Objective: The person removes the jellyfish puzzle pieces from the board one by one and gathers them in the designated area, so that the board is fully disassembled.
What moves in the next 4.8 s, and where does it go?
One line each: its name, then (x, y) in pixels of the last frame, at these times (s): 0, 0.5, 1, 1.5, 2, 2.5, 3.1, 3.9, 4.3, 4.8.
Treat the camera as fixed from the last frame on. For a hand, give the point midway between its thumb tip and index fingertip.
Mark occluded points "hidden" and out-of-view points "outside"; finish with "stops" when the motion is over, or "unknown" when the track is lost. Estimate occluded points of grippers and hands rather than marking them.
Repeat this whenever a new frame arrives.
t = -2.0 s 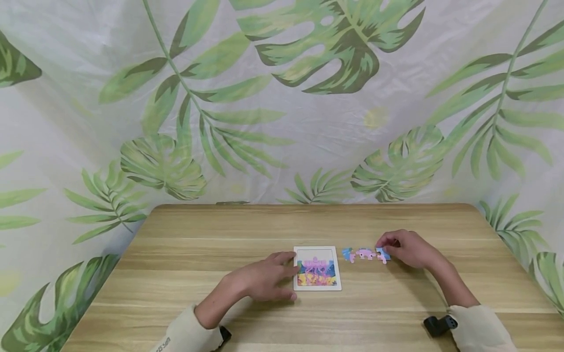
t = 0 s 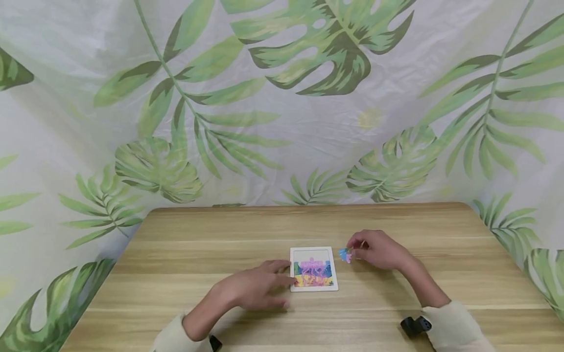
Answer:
green and purple puzzle piece: (299, 268) (299, 268) (299, 268) (299, 268) (299, 268) (300, 268) (303, 267) (322, 264) (335, 265) (349, 269)
right hand: (338, 250) (320, 258) (303, 262) (295, 263) (293, 265) (294, 264) (293, 261) (313, 258) (325, 258) (338, 263)

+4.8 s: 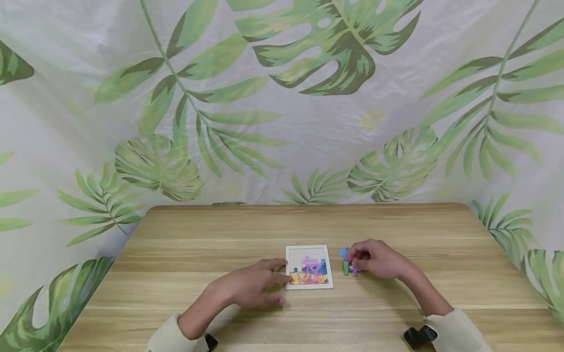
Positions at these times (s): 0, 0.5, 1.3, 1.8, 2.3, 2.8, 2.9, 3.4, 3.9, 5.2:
right hand: (338, 262) (339, 263) (337, 262) (338, 263) (339, 261) (325, 259) (320, 260) (307, 260) (301, 262) (300, 256)

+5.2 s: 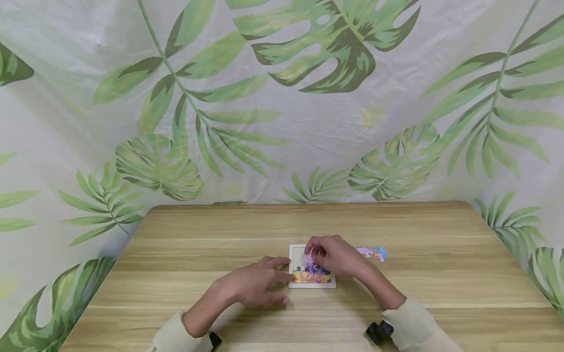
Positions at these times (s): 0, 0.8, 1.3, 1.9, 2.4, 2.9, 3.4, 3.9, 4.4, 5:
pink and purple tentacle puzzle piece: (311, 262) (322, 264) (343, 265) (364, 268) (372, 268) (369, 265) stops
right hand: (301, 255) (315, 257) (332, 256) (351, 260) (358, 260) (356, 259) (356, 259) (358, 264) (353, 261) (332, 257)

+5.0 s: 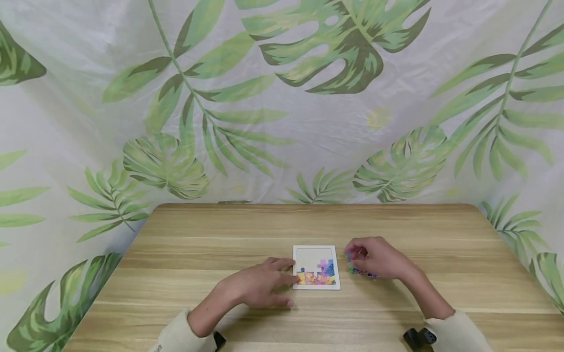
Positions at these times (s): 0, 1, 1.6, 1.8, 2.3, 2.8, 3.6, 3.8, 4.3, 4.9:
blue and pink puzzle piece: (328, 266) (328, 266) (327, 266) (327, 266) (327, 266) (327, 266) (327, 266) (327, 265) (343, 264) (372, 262)
right hand: (337, 258) (318, 262) (318, 263) (318, 263) (318, 263) (318, 260) (316, 261) (318, 258) (332, 257) (358, 258)

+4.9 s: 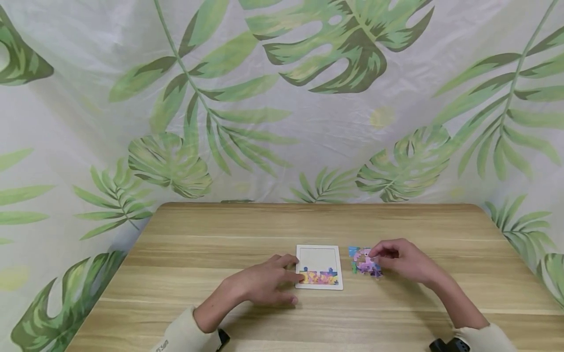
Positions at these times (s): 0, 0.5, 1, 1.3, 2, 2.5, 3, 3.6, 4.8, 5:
blue and pink puzzle piece: (375, 262) (389, 267) (394, 270) stops
right hand: (361, 258) (375, 262) (381, 265) (381, 269) (380, 269) (377, 266) (360, 264) (328, 264) (300, 271) (299, 271)

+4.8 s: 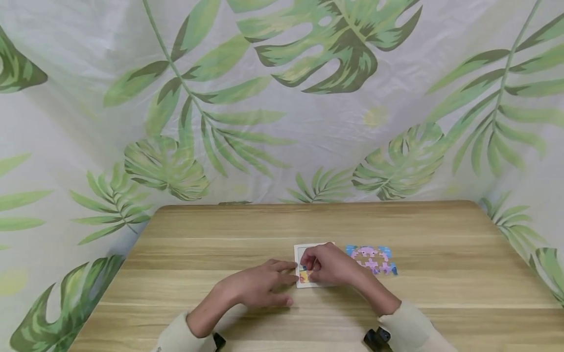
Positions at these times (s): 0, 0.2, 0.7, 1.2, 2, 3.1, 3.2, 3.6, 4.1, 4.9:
yellow corner puzzle piece: (304, 277) (304, 276) (304, 276) (308, 276) (338, 275) (358, 285) stops
right hand: (298, 270) (297, 271) (296, 269) (298, 267) (328, 265) (347, 276) (347, 277) (347, 278) (348, 280) (328, 271)

